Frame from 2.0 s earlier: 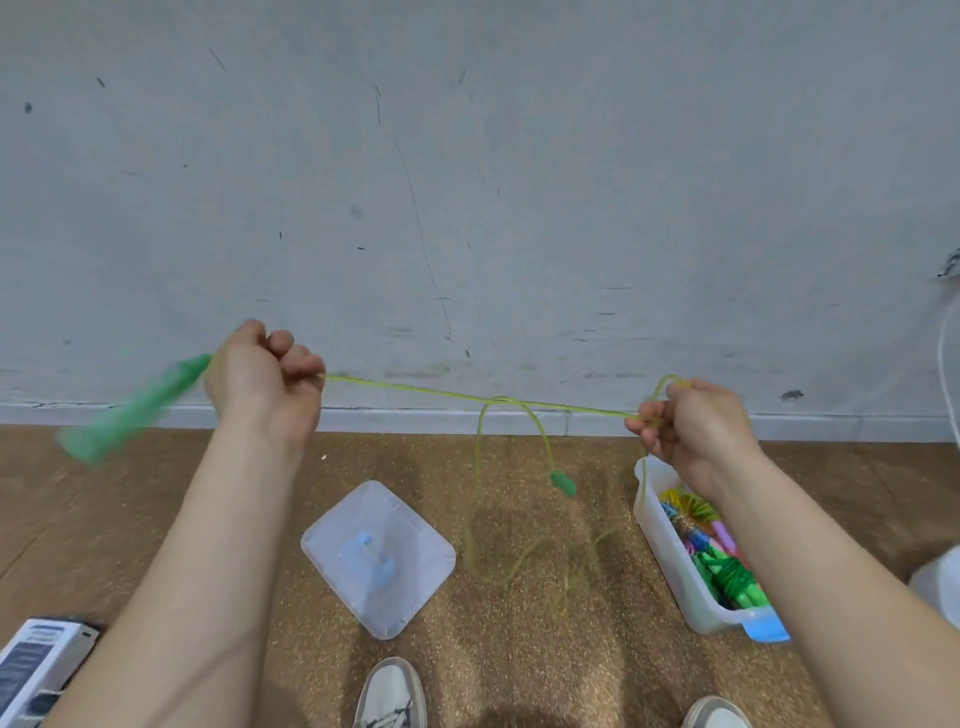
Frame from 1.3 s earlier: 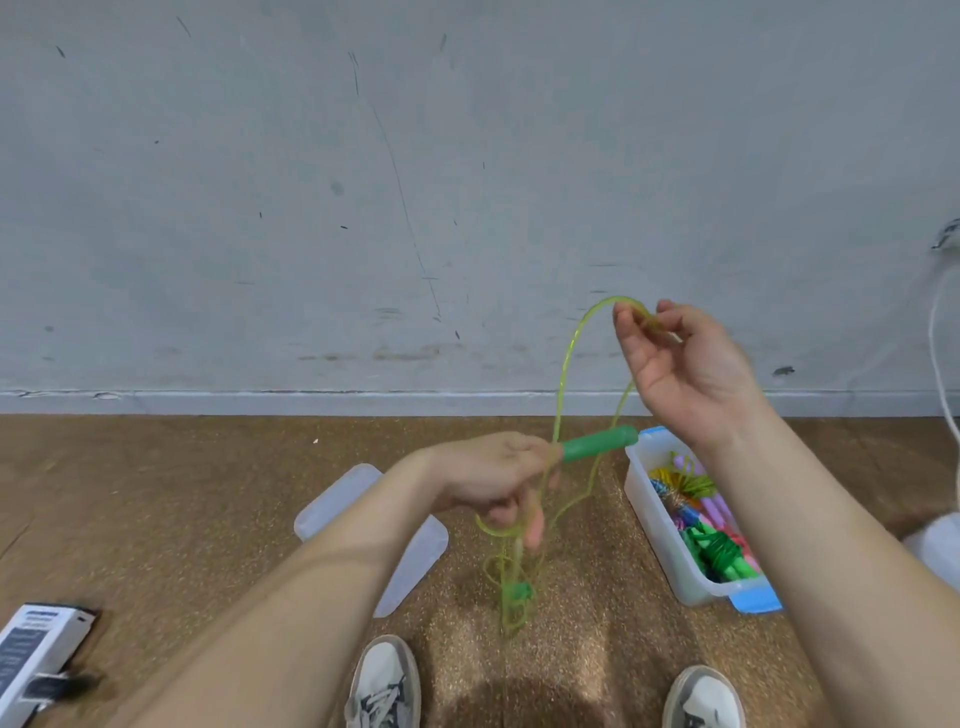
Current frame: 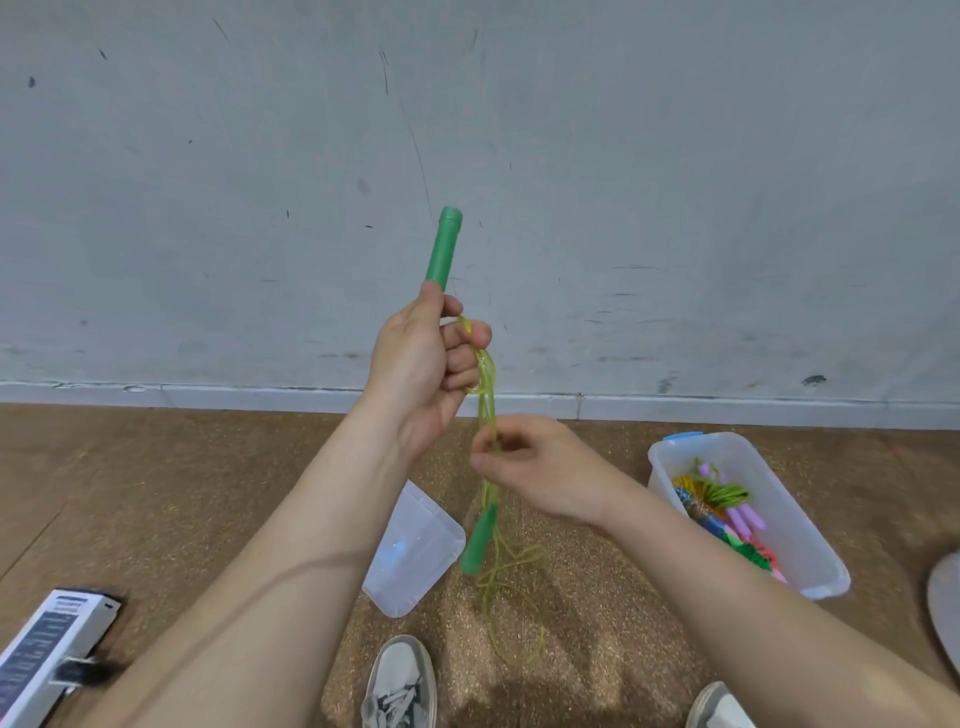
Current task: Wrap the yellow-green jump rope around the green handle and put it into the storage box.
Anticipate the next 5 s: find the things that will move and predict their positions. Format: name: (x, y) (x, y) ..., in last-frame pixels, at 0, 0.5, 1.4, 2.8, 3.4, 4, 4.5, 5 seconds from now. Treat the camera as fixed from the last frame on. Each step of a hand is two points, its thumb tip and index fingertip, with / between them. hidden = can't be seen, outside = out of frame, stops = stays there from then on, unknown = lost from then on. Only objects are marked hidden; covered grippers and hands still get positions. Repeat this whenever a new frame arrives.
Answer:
yellow-green jump rope with green handles: (485, 398) (473, 391) (546, 440) (588, 388) (583, 446) (559, 469) (611, 373) (615, 408)
left hand: (432, 283)/(453, 309) (354, 303)/(348, 332) (528, 434)/(514, 425) (536, 405)/(551, 398) (582, 441)/(573, 431) (602, 422)/(546, 445) (580, 371)/(573, 430) (597, 427)/(588, 421)
right hand: (464, 461)/(468, 456) (598, 400)/(580, 410) (553, 469)/(520, 450) (570, 415)/(582, 405) (547, 472)/(576, 455) (549, 482)/(584, 496) (619, 358)/(623, 399) (593, 417)/(630, 413)

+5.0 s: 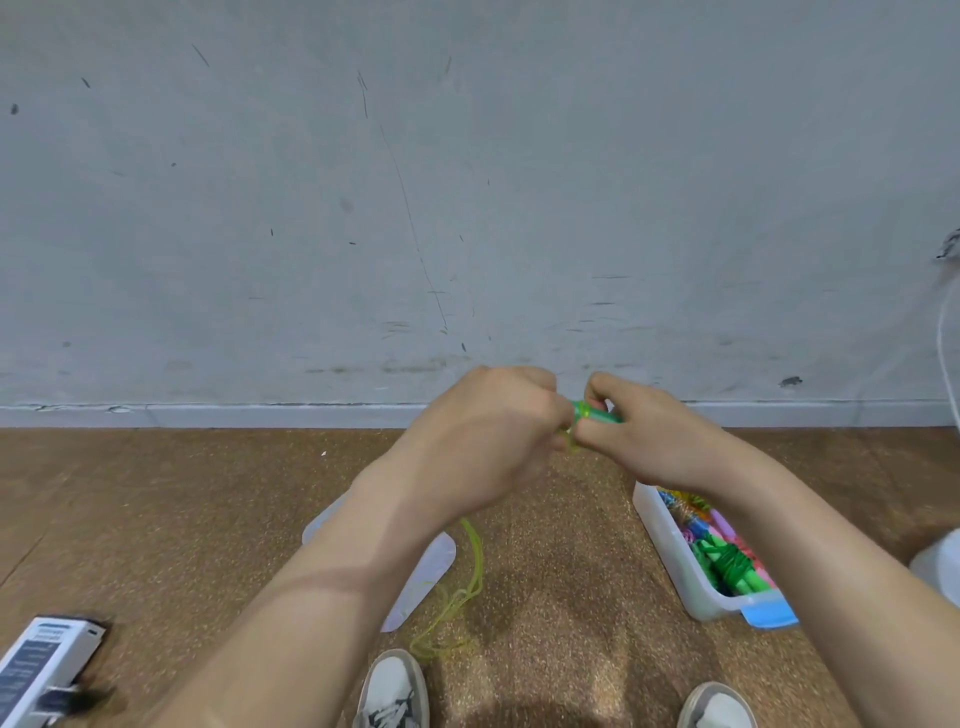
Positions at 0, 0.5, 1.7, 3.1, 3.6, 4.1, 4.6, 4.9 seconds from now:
yellow-green jump rope with green handles: (585, 414) (558, 465) (591, 415) (598, 407) (567, 469) (583, 400) (596, 404) (581, 417)
left hand: (567, 433)/(560, 427) (552, 427)/(553, 436) (604, 440)/(564, 431) (585, 433)/(556, 428) (575, 425)/(558, 436) (575, 400)/(583, 440) (623, 437)/(589, 451) (571, 502)/(554, 476)
right hand: (566, 423)/(601, 419) (554, 461)/(591, 480) (576, 368)/(618, 387) (611, 346)/(633, 384) (556, 365)/(580, 425) (630, 323)/(613, 376) (641, 323)/(630, 375) (570, 356)/(603, 396)

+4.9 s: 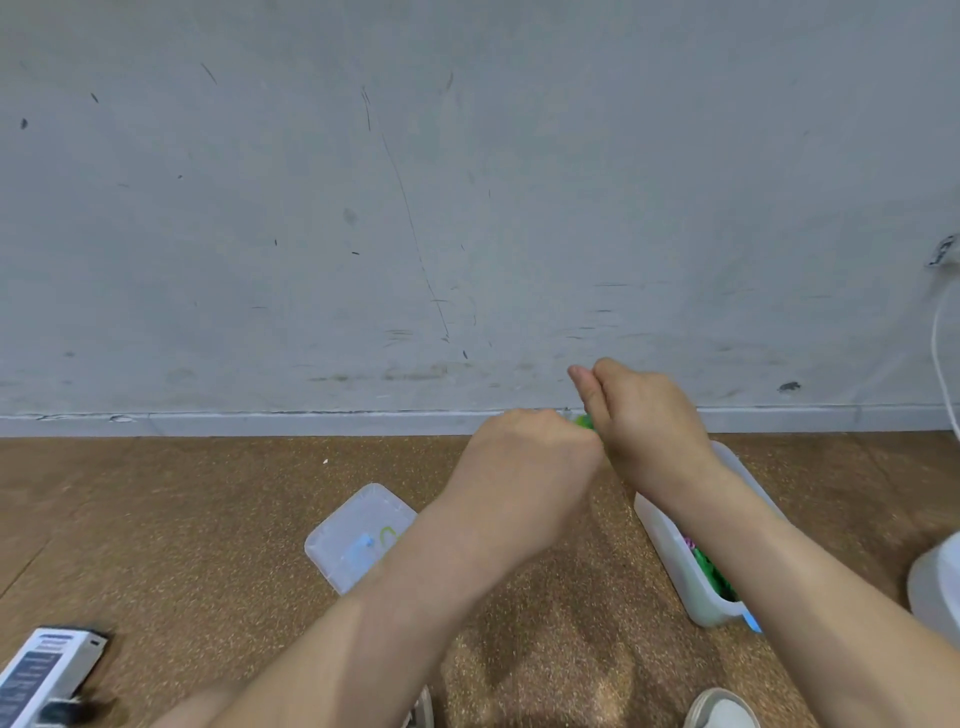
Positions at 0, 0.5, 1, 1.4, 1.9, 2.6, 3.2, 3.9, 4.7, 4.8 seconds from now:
yellow-green jump rope with green handles: (585, 423) (554, 484) (572, 419) (606, 401) (554, 483) (557, 447) (601, 419) (568, 468) (603, 423) (590, 428)
left hand: (577, 506)/(559, 481) (549, 425)/(523, 443) (575, 434)/(582, 454) (616, 475)/(603, 462) (581, 435)/(549, 443) (573, 412)/(556, 461) (605, 461)/(585, 452) (564, 413)/(546, 457) (568, 577)/(578, 530) (560, 587)/(566, 546)
right hand: (574, 363)/(606, 402) (539, 385)/(558, 440) (627, 338)/(607, 394) (656, 323)/(652, 370) (552, 366)/(563, 424) (600, 342)/(594, 395) (642, 333)/(650, 378) (581, 348)/(591, 404) (660, 331)/(661, 384) (626, 344)/(633, 384)

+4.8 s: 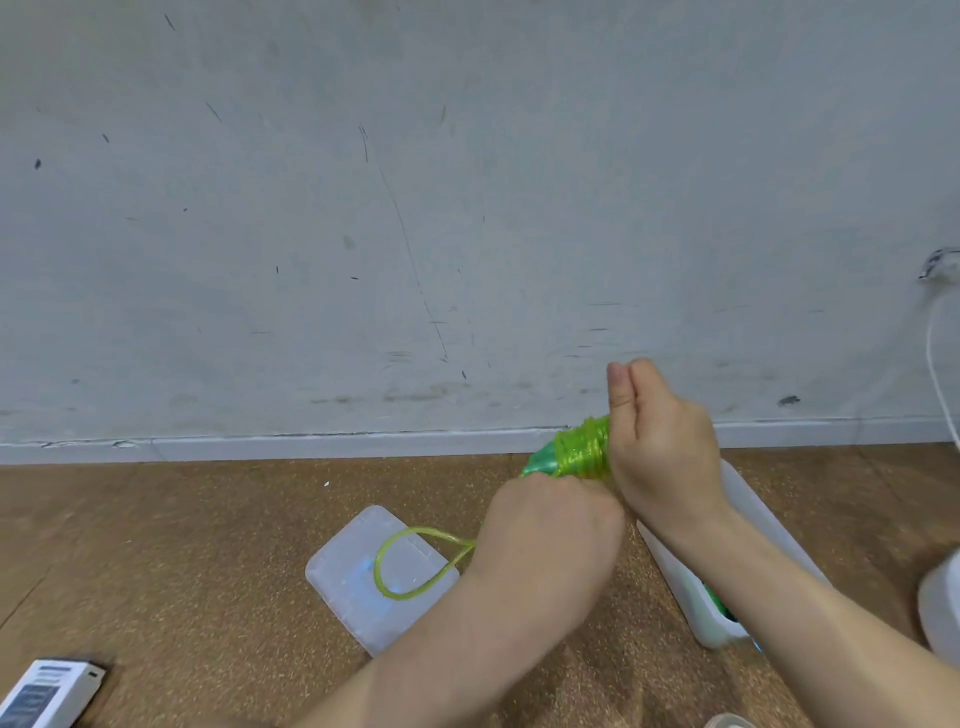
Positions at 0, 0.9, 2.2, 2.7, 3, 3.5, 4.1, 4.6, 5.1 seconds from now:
yellow-green jump rope with green handles: (581, 450) (562, 447) (558, 463) (560, 449) (558, 457) (561, 468) (579, 462) (595, 460) (600, 443)
left hand: (555, 610)/(559, 569) (565, 474)/(556, 432) (540, 445)/(543, 447) (528, 441)/(533, 434) (529, 458)/(526, 448) (532, 452)/(533, 450) (547, 440)/(544, 436) (548, 435)/(560, 429) (541, 426)/(534, 397)
right hand: (612, 367)/(621, 405) (582, 378)/(572, 420) (541, 484)/(528, 431) (532, 461)/(545, 434) (530, 471)/(542, 441) (534, 471)/(545, 450) (548, 453)/(559, 440) (563, 446)/(570, 437) (574, 427)/(578, 411)

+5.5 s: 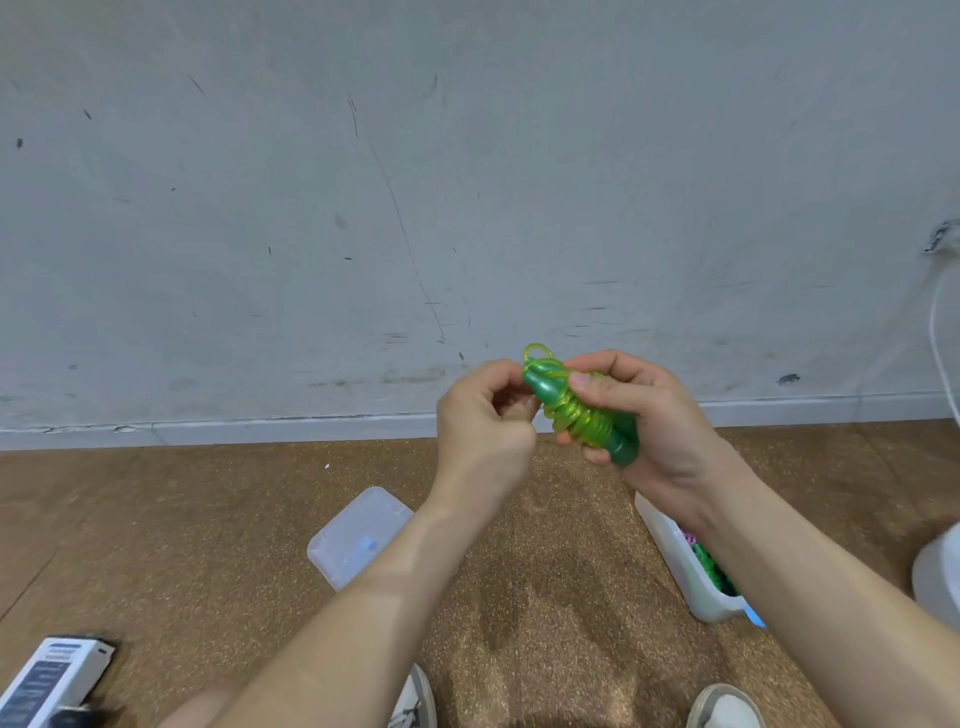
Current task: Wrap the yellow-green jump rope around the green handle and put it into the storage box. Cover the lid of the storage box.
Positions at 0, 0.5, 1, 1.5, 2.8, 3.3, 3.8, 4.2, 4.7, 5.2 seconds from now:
yellow-green jump rope with green handles: (578, 411) (585, 419) (579, 423) (666, 438) (751, 524) (674, 539) (658, 577) (641, 569) (617, 559) hidden
translucent lid with blue handle: (363, 542) (363, 542) (363, 542) (363, 542) (363, 542) (363, 542) (363, 542) (363, 542) (390, 554) (489, 426)
left hand: (528, 403)/(546, 402) (548, 428)/(549, 410) (556, 370)/(559, 419) (632, 411)/(656, 426) (692, 545)/(696, 539) (594, 568)/(604, 558) (640, 614)/(653, 597) (514, 534)/(527, 534) (423, 604)/(425, 592) (520, 511)/(521, 482)
right hand: (556, 393)/(559, 374) (574, 385)/(567, 398) (554, 396)/(548, 399) (653, 457)/(633, 401) (765, 553)/(764, 523) (696, 589)/(682, 569) (672, 571)/(677, 584) (595, 537)/(587, 537) (478, 579)/(470, 564) (536, 457)/(526, 451)

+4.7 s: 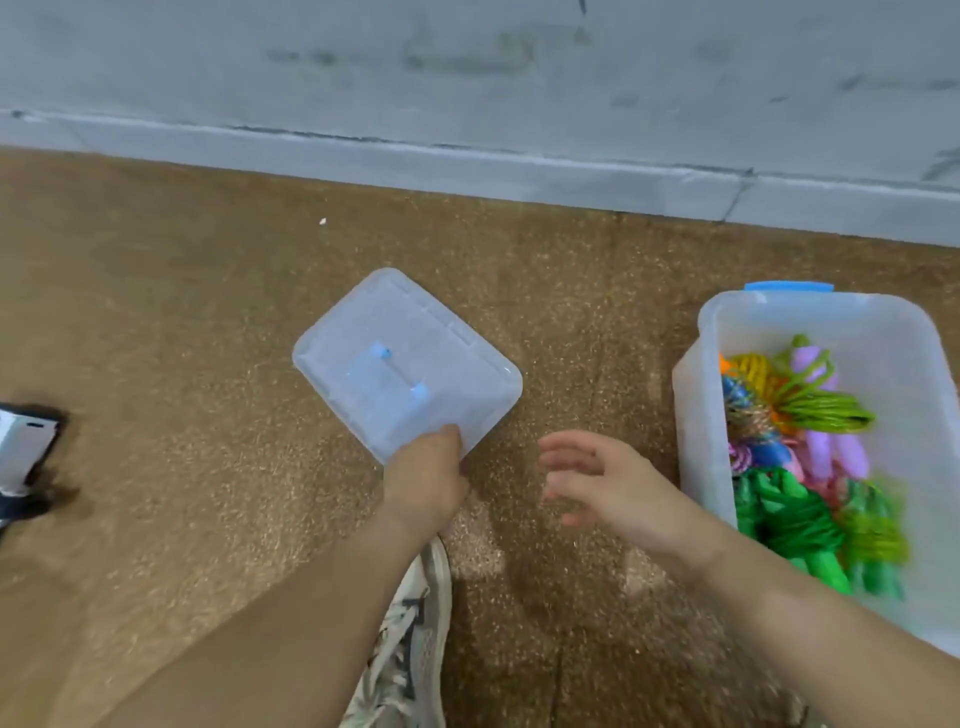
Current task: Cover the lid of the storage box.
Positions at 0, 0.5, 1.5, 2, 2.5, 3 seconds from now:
clear storage box with blue latches: (830, 465) (830, 465) (830, 465) (785, 472) (770, 476) (764, 470)
translucent lid with blue handle: (406, 372) (641, 179) (810, 469) (773, 455) (760, 466) (759, 461)
left hand: (447, 467)/(451, 449) (733, 447)/(750, 361) (776, 518)/(732, 512) (709, 364)/(682, 329) (650, 416)/(584, 382) (640, 402)/(608, 404)
right hand: (543, 473)/(531, 441) (798, 290)/(745, 264) outside outside (925, 451)/outside (902, 508)/(955, 511)

